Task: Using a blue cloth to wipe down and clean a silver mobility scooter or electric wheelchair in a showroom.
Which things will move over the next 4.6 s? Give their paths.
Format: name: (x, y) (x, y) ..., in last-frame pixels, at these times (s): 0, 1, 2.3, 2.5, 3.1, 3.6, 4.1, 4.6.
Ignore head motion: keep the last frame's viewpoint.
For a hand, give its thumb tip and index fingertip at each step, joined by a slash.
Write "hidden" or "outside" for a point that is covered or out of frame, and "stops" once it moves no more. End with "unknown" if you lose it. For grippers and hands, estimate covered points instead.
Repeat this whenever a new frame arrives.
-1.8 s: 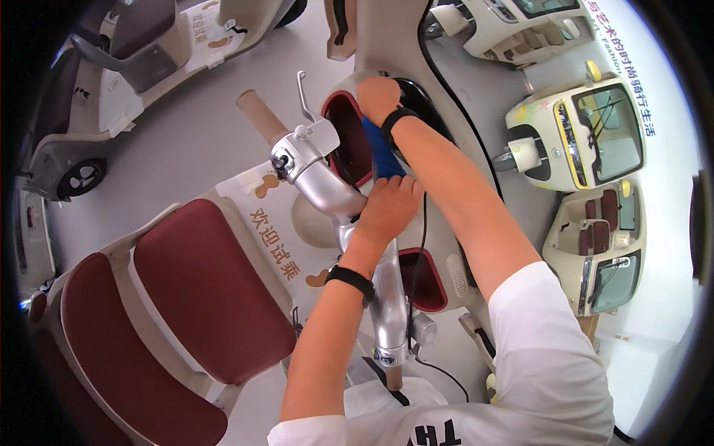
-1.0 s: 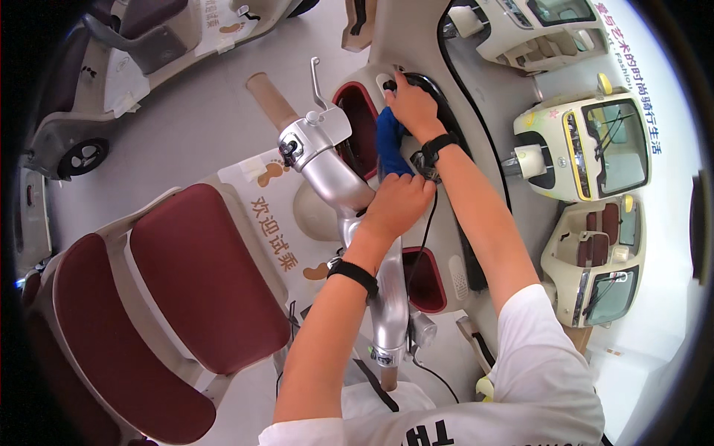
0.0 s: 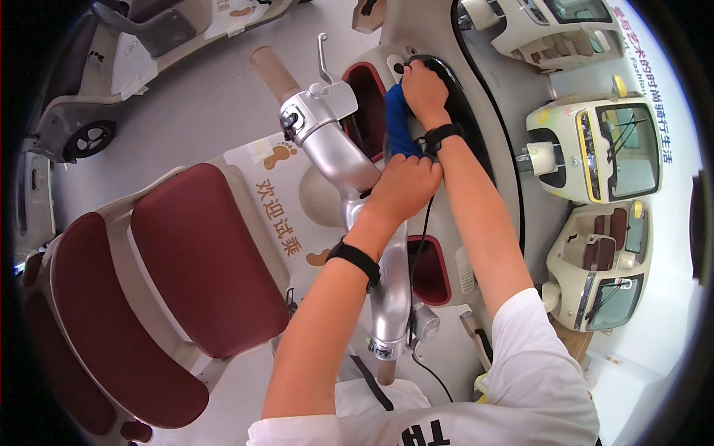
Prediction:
blue cleaning cloth: (397, 123) (394, 125) (439, 194) (409, 196) (375, 255) (361, 267) (383, 246) (377, 246)
left hand: (426, 179)/(428, 178) (426, 180)/(427, 179) (425, 208)/(416, 194) (387, 218)/(375, 198) (337, 273)/(332, 263) (325, 281)/(326, 270) (351, 260)/(373, 220) (353, 249)/(385, 204)
right hand: (406, 67)/(413, 71) (402, 75)/(402, 71) (432, 178)/(442, 159) (408, 212)/(414, 178) (402, 251)/(411, 236) (375, 243)/(380, 230) (398, 231)/(407, 205) (392, 243)/(389, 220)

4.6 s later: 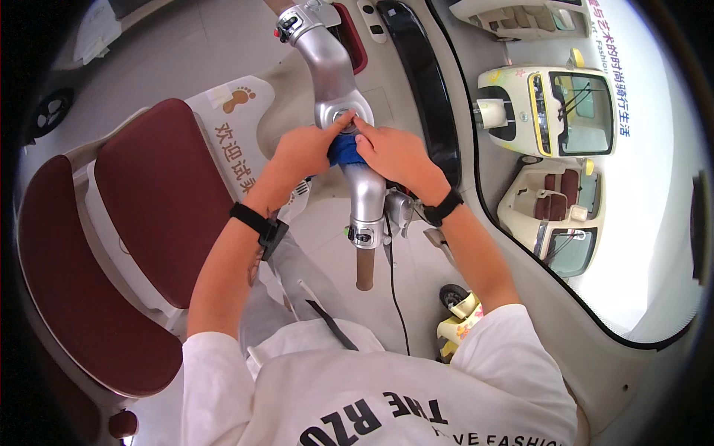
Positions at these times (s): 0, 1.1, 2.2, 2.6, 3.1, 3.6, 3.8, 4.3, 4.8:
left hand: (322, 156)/(353, 113) (323, 163)/(339, 115) (331, 157)/(341, 115) (328, 160)/(337, 115) (320, 162)/(335, 110) (319, 161)/(340, 112) (319, 158)/(339, 111) (326, 156)/(342, 112) (331, 165)/(345, 119)
right hand: (362, 141)/(357, 124) (358, 137)/(352, 117) (356, 133)/(347, 113) (352, 135)/(345, 113) (355, 132)/(352, 110) (352, 131)/(343, 113) (353, 129)/(346, 116) (359, 126)/(354, 115) (363, 127)/(362, 125)

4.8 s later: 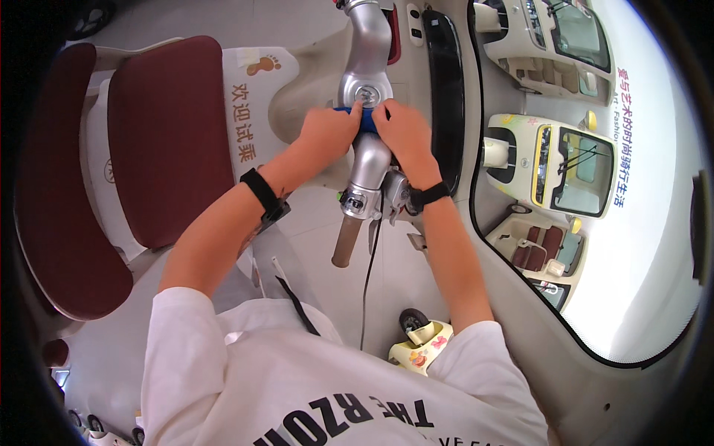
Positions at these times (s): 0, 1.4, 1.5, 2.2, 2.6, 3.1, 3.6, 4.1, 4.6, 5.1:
blue cleaning cloth: (365, 119) (364, 120) (360, 121) (359, 119) (360, 119) (387, 67) (396, 60) (396, 245) (353, 243) (339, 240)
left hand: (338, 137)/(364, 98) (339, 137)/(364, 108) (340, 134)/(364, 107) (334, 127)/(360, 91) (333, 124)/(353, 98) (336, 93)/(336, 77) (322, 95)/(323, 81) (335, 197)/(340, 188) (329, 220)/(337, 214) (328, 234)/(330, 224)
right hand: (380, 108)/(379, 108) (374, 109)/(375, 98) (374, 108)/(373, 96) (375, 109)/(373, 93) (377, 105)/(378, 97) (478, 5)/outside outside (478, 243)/(481, 233) (368, 251)/(390, 242) (355, 234)/(366, 229)

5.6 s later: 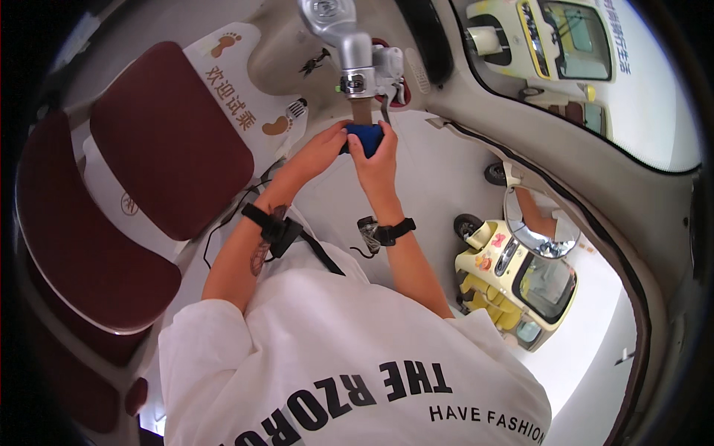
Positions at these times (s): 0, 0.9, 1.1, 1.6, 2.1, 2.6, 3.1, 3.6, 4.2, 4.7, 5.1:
blue cleaning cloth: (364, 138) (349, 153) (351, 173) (355, 198) (369, 87) (352, 88) (349, 94) (338, 89) (345, 89) (351, 106) (358, 96)
left hand: (343, 129)/(351, 122) (320, 144)/(326, 150) (327, 167)/(334, 166) (318, 203)/(312, 200) (329, 137)/(322, 131) (335, 127)/(325, 124) (359, 90)/(349, 86) (348, 81)/(338, 80) (352, 86)/(343, 84) (293, 167)/(289, 164) (308, 182)/(305, 180)
right hand: (351, 138)/(380, 123) (352, 159)/(375, 139) (366, 186)/(374, 176) (384, 204)/(389, 199) (395, 95)/(398, 84) (356, 79)/(356, 82) (346, 75)/(344, 77) (330, 67)/(328, 66) (342, 70)/(339, 69) (363, 101)/(372, 95) (362, 101)/(372, 81)

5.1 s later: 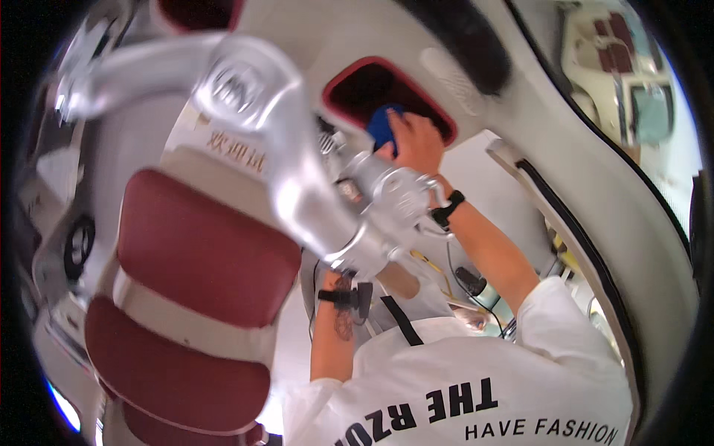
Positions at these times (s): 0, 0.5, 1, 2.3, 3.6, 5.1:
blue cleaning cloth: (383, 126) (362, 241) (260, 314) (239, 438) (216, 423) (218, 427)
left hand: (361, 248)/(357, 242) (342, 256)/(345, 254) (248, 349)/(241, 345) outside (220, 429)/(211, 432) (206, 431)/(200, 430)
right hand: (389, 142)/(392, 109) (375, 220)/(374, 205) (282, 288)/(279, 273) (208, 413)/(200, 411) (208, 413)/(200, 412) (211, 407)/(202, 407)

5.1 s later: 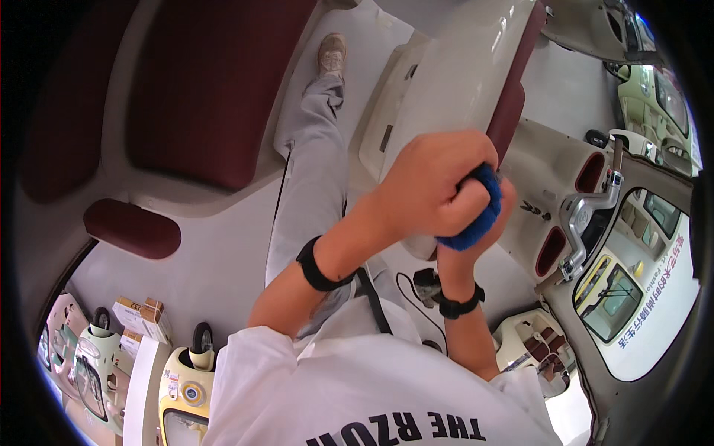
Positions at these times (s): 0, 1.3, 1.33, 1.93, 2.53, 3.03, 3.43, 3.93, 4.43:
blue cleaning cloth: (477, 212) (475, 255) (488, 251) (520, 132) (458, 216) (498, 96) (521, 97) (517, 81) (524, 83)
left hand: (466, 180)/(482, 169) (503, 337)/(514, 324) (523, 342)/(531, 332) (549, 70)/(555, 85) (465, 162)/(475, 180) (517, 66)/(520, 81) (526, 69)/(548, 90) (576, 95)/(575, 104) (578, 89)/(577, 90)
right hand: (460, 183)/(485, 175) (462, 188)/(466, 169) (462, 187)/(467, 167) (474, 187)/(488, 169) (443, 238)/(459, 234) (509, 94)/(507, 105) (526, 54)/(537, 81) (531, 86)/(537, 91) (524, 74)/(529, 82)

